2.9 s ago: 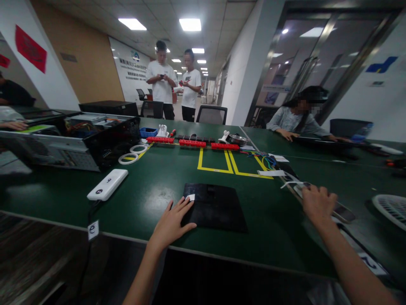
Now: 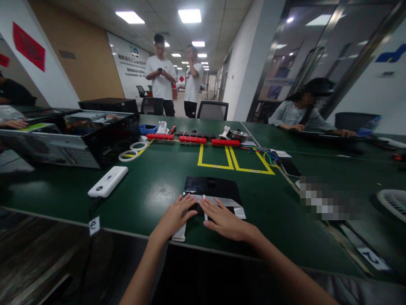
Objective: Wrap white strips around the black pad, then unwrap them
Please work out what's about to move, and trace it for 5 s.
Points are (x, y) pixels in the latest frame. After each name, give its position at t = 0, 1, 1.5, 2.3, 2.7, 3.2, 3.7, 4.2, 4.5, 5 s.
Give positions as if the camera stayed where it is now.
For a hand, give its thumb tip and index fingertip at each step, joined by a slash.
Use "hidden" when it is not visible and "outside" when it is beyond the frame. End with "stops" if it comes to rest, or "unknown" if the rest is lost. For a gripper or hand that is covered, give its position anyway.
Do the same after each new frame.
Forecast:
black pad: (213, 197) (225, 197) (274, 198) (282, 201) (282, 201) (281, 199) (250, 198) (222, 201) (215, 203) (216, 203)
flat white ribbon strip with tape tab: (203, 200) (215, 202) (266, 201) (271, 199) (299, 178) (303, 178) stops
left hand: (194, 210)/(198, 199) (171, 196)/(175, 193) (176, 198)/(180, 196) (185, 204)/(189, 202) (186, 204)/(190, 203) (186, 204)/(190, 203) (187, 205)/(191, 203) (194, 218)/(196, 200) (194, 221)/(196, 202) (194, 222)/(195, 203)
right hand: (204, 224)/(197, 203) (197, 213)/(191, 196) (247, 206)/(237, 192) (304, 206)/(294, 201) (337, 186)/(337, 191) (279, 196)/(275, 192) (241, 198)/(243, 190) (211, 203)/(214, 194) (206, 206)/(208, 194) (227, 194)/(220, 188)

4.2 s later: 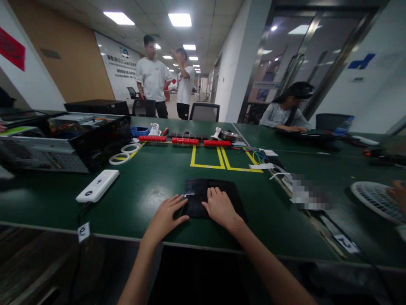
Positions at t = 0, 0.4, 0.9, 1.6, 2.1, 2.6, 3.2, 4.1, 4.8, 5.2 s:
flat white ribbon strip with tape tab: (285, 174) (285, 174) (285, 174) (283, 174) (258, 156) (207, 202) (198, 203) stops
left hand: (187, 217)/(188, 200) (187, 220)/(189, 202) (187, 220)/(188, 203) (187, 218)/(187, 202) (180, 205)/(181, 194) (181, 208)/(186, 198) (185, 214)/(191, 205) (186, 214)/(191, 207) (186, 214)/(190, 206) (177, 203)/(180, 196)
right hand: (203, 202)/(206, 193) (198, 204)/(200, 193) (218, 192)/(212, 186) (289, 183)/(287, 183) (282, 171)/(276, 167) (234, 202)/(221, 199) (218, 210)/(208, 206) (211, 218)/(204, 208) (207, 232)/(197, 211) (220, 206)/(211, 195)

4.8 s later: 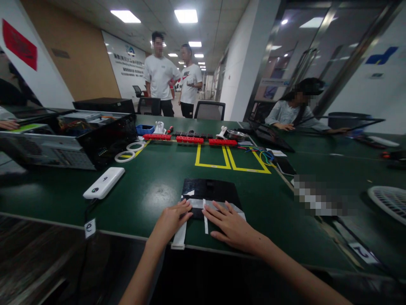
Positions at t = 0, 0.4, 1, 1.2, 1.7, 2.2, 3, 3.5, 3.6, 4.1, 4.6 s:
black pad: (211, 199) (211, 200) (213, 199) (225, 199) (272, 197) (278, 200) (278, 200) (277, 199) (278, 199) (246, 200) (216, 205)
flat white ribbon strip with tape tab: (202, 203) (203, 205) (205, 204) (216, 202) (263, 198) (269, 201) (288, 168) (292, 175) stops
left hand: (190, 214)/(194, 206) (181, 203)/(185, 196) (171, 198)/(175, 194) (171, 198)/(175, 195) (172, 199)/(176, 195) (172, 199)/(176, 195) (172, 199)/(176, 195) (172, 199)/(176, 196) (172, 199)/(176, 195) (173, 199)/(177, 196) (187, 211)/(189, 198)
right hand: (212, 234)/(202, 212) (226, 208)/(216, 196) (203, 222)/(196, 202) (219, 210)/(210, 199) (268, 199)/(257, 195) (290, 210)/(273, 199) (305, 176)/(305, 178) (271, 194)/(268, 191) (269, 196)/(267, 191) (244, 203)/(240, 192) (214, 210)/(209, 197)

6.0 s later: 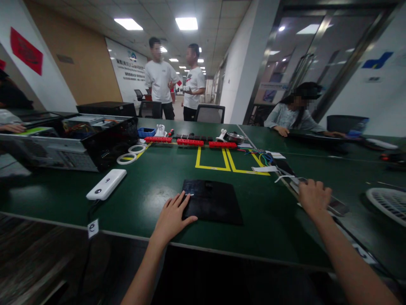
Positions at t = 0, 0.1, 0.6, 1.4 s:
flat white ribbon strip with tape tab: (291, 176) (292, 176) (261, 166) (201, 202)
left hand: (196, 217)/(191, 195) (196, 217)/(191, 195) (173, 197)/(174, 188) (190, 216)/(194, 203)
right hand: (301, 186)/(299, 188) (302, 186)/(298, 189) (285, 180)/(279, 175) (225, 205)/(212, 200)

